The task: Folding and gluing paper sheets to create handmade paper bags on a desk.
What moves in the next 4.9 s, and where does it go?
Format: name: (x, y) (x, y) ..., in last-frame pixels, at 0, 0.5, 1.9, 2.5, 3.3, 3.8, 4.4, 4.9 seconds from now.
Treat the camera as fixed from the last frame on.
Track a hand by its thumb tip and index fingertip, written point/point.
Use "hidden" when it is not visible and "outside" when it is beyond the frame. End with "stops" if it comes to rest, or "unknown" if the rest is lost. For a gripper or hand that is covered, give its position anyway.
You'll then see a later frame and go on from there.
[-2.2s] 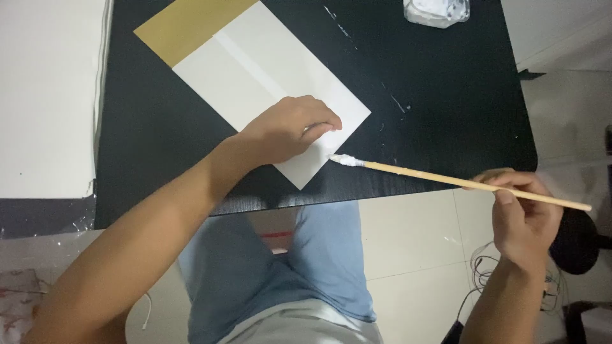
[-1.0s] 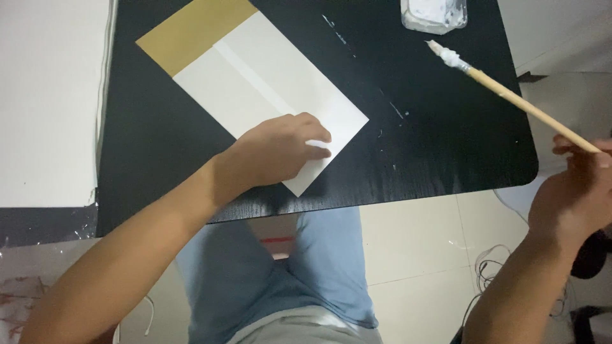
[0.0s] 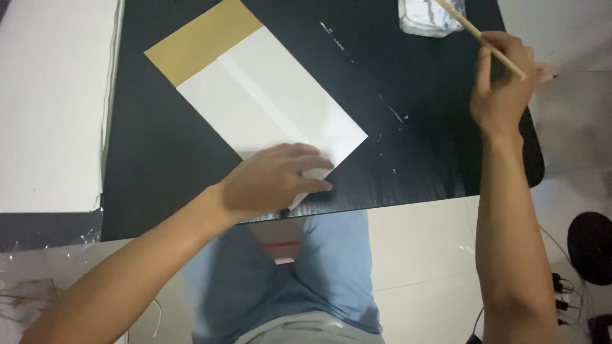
white paper bag with gold band: (254, 100) (254, 101) (275, 163) (241, 109) (238, 110) (229, 117) (231, 119) (234, 121)
wooden glue brush: (473, 32) (457, 43) stops
left hand: (308, 185)/(328, 186) (322, 222)/(351, 188) (226, 219)/(270, 209) (282, 234)/(270, 155) (237, 151)/(247, 115) (261, 195)/(243, 143) (240, 183)/(240, 147) (228, 179)/(222, 154)
right hand: (486, 47)/(479, 39) (463, 73)/(489, 39) (352, 203)/(322, 185) (332, 207)/(331, 171) (295, 191)/(306, 153) (279, 178)/(282, 122) (340, 141)/(310, 128) (285, 148)/(272, 131)

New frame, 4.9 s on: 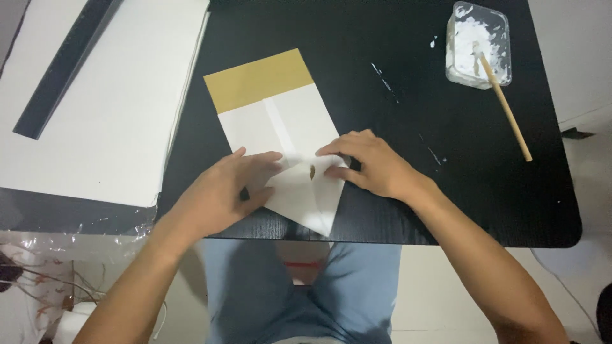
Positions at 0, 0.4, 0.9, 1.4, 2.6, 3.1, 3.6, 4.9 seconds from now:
white paper bag with gold band: (282, 141) (290, 138) (291, 135) (293, 141) (296, 142) (295, 143) (297, 142) (301, 138)
left hand: (275, 195)/(271, 171) (297, 182)/(298, 169) (290, 180)/(295, 168) (293, 190)/(300, 176) (312, 159)/(318, 156) (267, 179)/(287, 150) (275, 183)/(282, 166) (289, 173)/(292, 163)
right hand: (329, 174)/(319, 157) (335, 165)/(328, 154) (336, 163)/(329, 151) (336, 174)/(328, 165) (331, 175)/(325, 163) (333, 175)/(330, 165) (335, 170)/(330, 161) (334, 166)/(329, 157)

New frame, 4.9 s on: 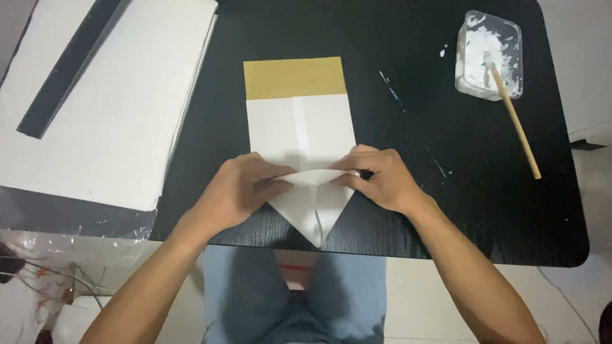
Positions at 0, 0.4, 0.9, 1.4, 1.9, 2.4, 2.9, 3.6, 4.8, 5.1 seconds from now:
white paper bag with gold band: (302, 147) (302, 146) (302, 144) (299, 148) (301, 149) (300, 155) (300, 144) (300, 141) (304, 134) (305, 135)
left hand: (289, 183)/(292, 172) (290, 179)/(293, 165) (281, 177)/(284, 167) (278, 187)/(282, 174) (271, 191)/(276, 177) (278, 195)/(282, 191) (276, 171)/(281, 163) (270, 166)/(275, 165) (300, 150)/(309, 136) (322, 144)/(314, 118)
right hand: (335, 176)/(330, 167) (336, 172)/(334, 164) (343, 171)/(334, 162) (336, 183)/(329, 172) (343, 183)/(337, 165) (341, 188)/(337, 179) (346, 164)/(345, 152) (343, 152)/(345, 157) (334, 145)/(331, 141) (345, 148)/(339, 143)

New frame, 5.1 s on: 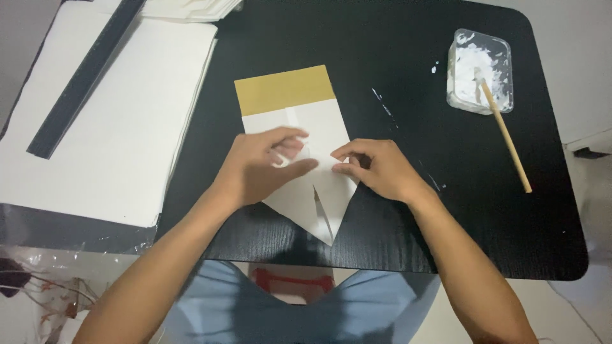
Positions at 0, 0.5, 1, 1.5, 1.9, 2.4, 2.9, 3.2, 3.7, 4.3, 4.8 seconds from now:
left hand: (314, 161)/(307, 135) (344, 161)/(340, 156) (331, 160)/(330, 157) (316, 147)/(314, 141) (322, 137)/(307, 136) (284, 174)/(282, 178) (298, 153)/(301, 154) (306, 149)/(309, 147) (311, 140)/(317, 141) (314, 141)/(315, 137) (313, 136)/(314, 135)
right hand: (338, 163)/(332, 159) (349, 172)/(345, 171) (338, 175)/(335, 170) (349, 175)/(343, 175) (354, 175)/(349, 176) (350, 174)/(346, 176) (348, 173)/(345, 174) (335, 158)/(330, 154) (320, 145)/(318, 140) (317, 142)/(317, 138) (318, 141)/(318, 135)

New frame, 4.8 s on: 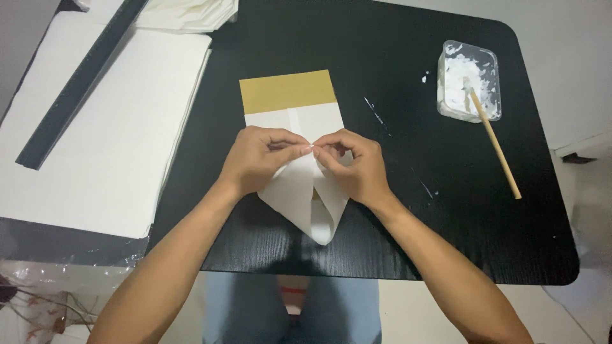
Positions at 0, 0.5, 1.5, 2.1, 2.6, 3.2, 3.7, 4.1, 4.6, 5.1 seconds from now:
white paper bag with gold band: (298, 153) (298, 153) (304, 153) (306, 153) (307, 151) (307, 151) (309, 152) (308, 152) (302, 160) (290, 175)
left hand: (308, 145)/(309, 144) (309, 141)/(313, 142) (286, 172)/(291, 164) (303, 155)/(304, 155) (307, 151)/(308, 150) (300, 153)/(303, 144) (297, 153)/(301, 147) (299, 152)/(302, 154) (306, 156)/(304, 163) (314, 238)/(314, 201)
right hand: (313, 149)/(313, 144) (316, 154)/(314, 135) (331, 164)/(329, 154) (329, 158)/(325, 153) (318, 143)/(314, 143) (372, 198)/(360, 189) (361, 209)/(343, 200) (356, 209)/(345, 206) (329, 240)/(361, 187) (370, 228)/(398, 182)

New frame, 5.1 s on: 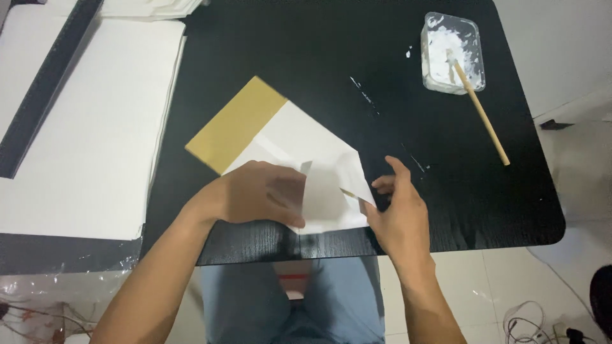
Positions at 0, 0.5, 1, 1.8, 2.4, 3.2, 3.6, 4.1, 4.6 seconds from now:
white paper bag with gold band: (283, 161) (276, 169) (276, 169) (276, 137) (277, 137) (277, 138) stops
left hand: (314, 221)/(310, 185) (314, 239)/(312, 199) (310, 238)/(309, 199) (292, 185)/(288, 171) (284, 173)/(276, 169) (285, 171)/(278, 164) (282, 169)/(276, 166) stops
right hand: (368, 207)/(391, 159) (364, 191)/(369, 165) (362, 186)/(364, 166) (368, 182)/(355, 168) (344, 187)/(338, 174) (362, 188)/(341, 178) (354, 201)/(333, 203) (347, 231)/(330, 232) (349, 226)/(336, 232)

